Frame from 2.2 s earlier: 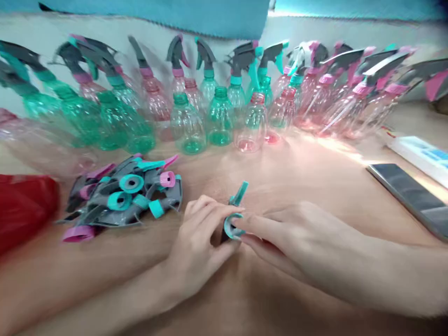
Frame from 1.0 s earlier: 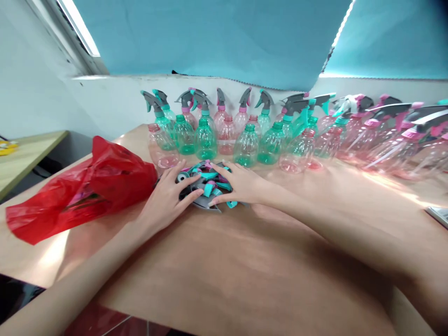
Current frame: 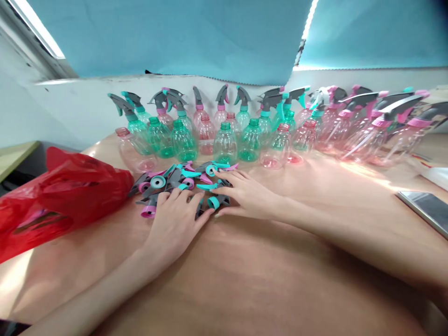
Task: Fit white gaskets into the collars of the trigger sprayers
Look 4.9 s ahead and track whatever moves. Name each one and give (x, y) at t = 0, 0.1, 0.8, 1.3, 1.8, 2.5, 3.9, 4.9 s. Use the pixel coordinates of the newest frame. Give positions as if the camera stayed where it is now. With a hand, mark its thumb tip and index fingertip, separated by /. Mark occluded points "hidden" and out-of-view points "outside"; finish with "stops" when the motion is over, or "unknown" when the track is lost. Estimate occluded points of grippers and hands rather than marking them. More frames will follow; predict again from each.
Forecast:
teal and grey trigger sprayer: (183, 192) (183, 193) (254, 232) (295, 236) (277, 230) (277, 234) (267, 214) (267, 210)
left hand: (211, 209)/(204, 197) (209, 211)/(204, 205) (262, 240)/(257, 226) (281, 223)/(293, 216) (260, 233)/(265, 222) (258, 244)/(261, 229) (273, 222)/(271, 216) (269, 219)/(270, 210)
right hand: (220, 215)/(212, 191) (219, 214)/(212, 193) (279, 311)/(236, 223) (291, 253)/(289, 225) (273, 241)/(275, 222) (277, 249)/(273, 232) (286, 207)/(284, 207) (287, 254)/(275, 226)

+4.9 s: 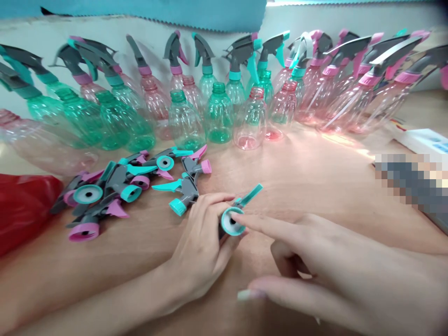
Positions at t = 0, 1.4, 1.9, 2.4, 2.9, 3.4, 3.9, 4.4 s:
teal and grey trigger sprayer: (234, 217) (245, 233) (242, 232) (239, 226) (237, 222) (237, 224) (255, 230) (250, 225)
left hand: (239, 227)/(239, 214) (242, 239)/(243, 235) (240, 232)/(240, 232) (236, 227)/(235, 231) (238, 227)/(235, 230) (243, 228)/(237, 226) (248, 237)/(256, 228) (242, 231)/(252, 222)
right hand: (256, 292)/(243, 245) (264, 243)/(254, 248) (265, 260)/(266, 254) (263, 317)/(244, 247) (261, 255)/(271, 258) (264, 235)/(261, 245) (276, 237)/(275, 257) (272, 234)/(277, 253)

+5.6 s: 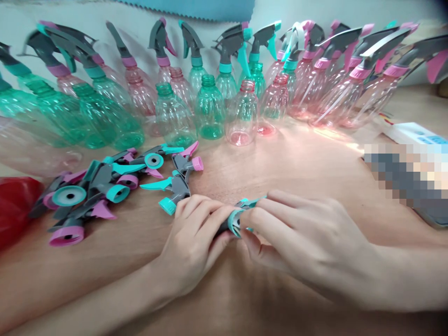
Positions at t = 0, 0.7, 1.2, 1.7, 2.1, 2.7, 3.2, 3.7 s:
teal and grey trigger sprayer: (237, 219) (240, 221) (242, 222) (246, 227) (247, 228) (246, 229) (246, 233) (250, 229)
left hand: (230, 227)/(237, 214) (238, 229)/(236, 216) (238, 230)/(239, 220) (240, 234)/(243, 222) (240, 236)/(244, 224) (238, 234)/(244, 227) (242, 238)/(245, 231) (242, 237)/(247, 228)
right hand: (255, 225)/(259, 241) (272, 212)/(268, 227) (264, 226)/(278, 241) (272, 233)/(276, 239) (274, 234)/(286, 251) (272, 243)/(269, 257) (268, 253)/(277, 269) (256, 257)/(261, 278)

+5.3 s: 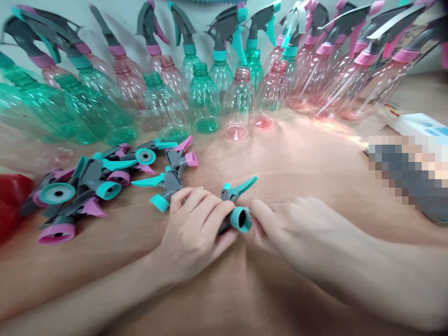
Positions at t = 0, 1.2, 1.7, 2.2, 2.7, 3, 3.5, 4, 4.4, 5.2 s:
teal and grey trigger sprayer: (236, 211) (238, 212) (240, 215) (239, 224) (232, 220) (236, 218) (142, 248) (112, 241) (119, 222) (121, 218)
teal and grey trigger sprayer: (169, 187) (169, 187) (169, 187) (169, 187) (169, 187) (169, 187) (169, 187) (165, 200) (180, 220) (221, 219)
left hand: (233, 219)/(231, 215) (236, 219)/(235, 213) (238, 221)/(236, 215) (238, 230)/(237, 222) (232, 225)/(232, 221) (226, 229)/(231, 225) (125, 268)/(132, 245) (93, 272)/(104, 239) (93, 253)/(114, 222) (210, 222)/(216, 201)

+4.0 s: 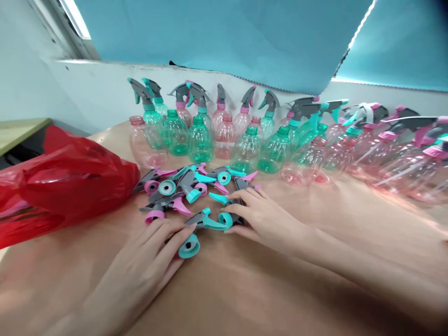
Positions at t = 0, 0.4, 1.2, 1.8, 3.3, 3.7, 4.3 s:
teal and grey trigger sprayer: (193, 233) (202, 219) stops
teal and grey trigger sprayer: (231, 214) (252, 237) (299, 250) (293, 246) (287, 247) (289, 243) (279, 238)
left hand: (184, 254)/(196, 229) (191, 237)/(206, 218) (303, 248)/(308, 230) (290, 257)/(309, 249) (303, 259)/(316, 241) (306, 257)/(306, 265) (291, 242)/(301, 222)
right hand: (230, 230)/(223, 213) (257, 253)/(248, 239) (312, 277)/(304, 260) (305, 264)/(293, 228) (343, 231)/(336, 228) (333, 231)/(343, 260) (313, 244)/(313, 259)

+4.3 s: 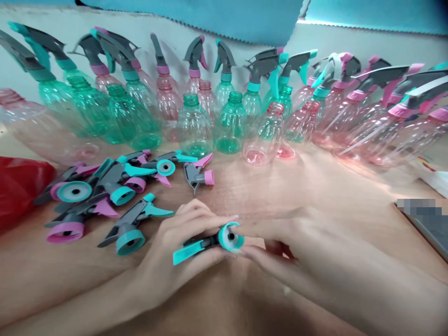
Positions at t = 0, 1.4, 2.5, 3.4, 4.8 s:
teal and grey trigger sprayer: (220, 240) (224, 250) (224, 244) (223, 242) (224, 249)
left hand: (229, 246)/(239, 221) (238, 264)/(240, 248) (237, 258)/(245, 236) (236, 258)/(245, 235) (236, 259)/(244, 243)
right hand: (247, 249)/(245, 267) (246, 251)/(256, 260) (253, 237)/(256, 241) (248, 241)/(231, 246) (243, 245)/(244, 249)

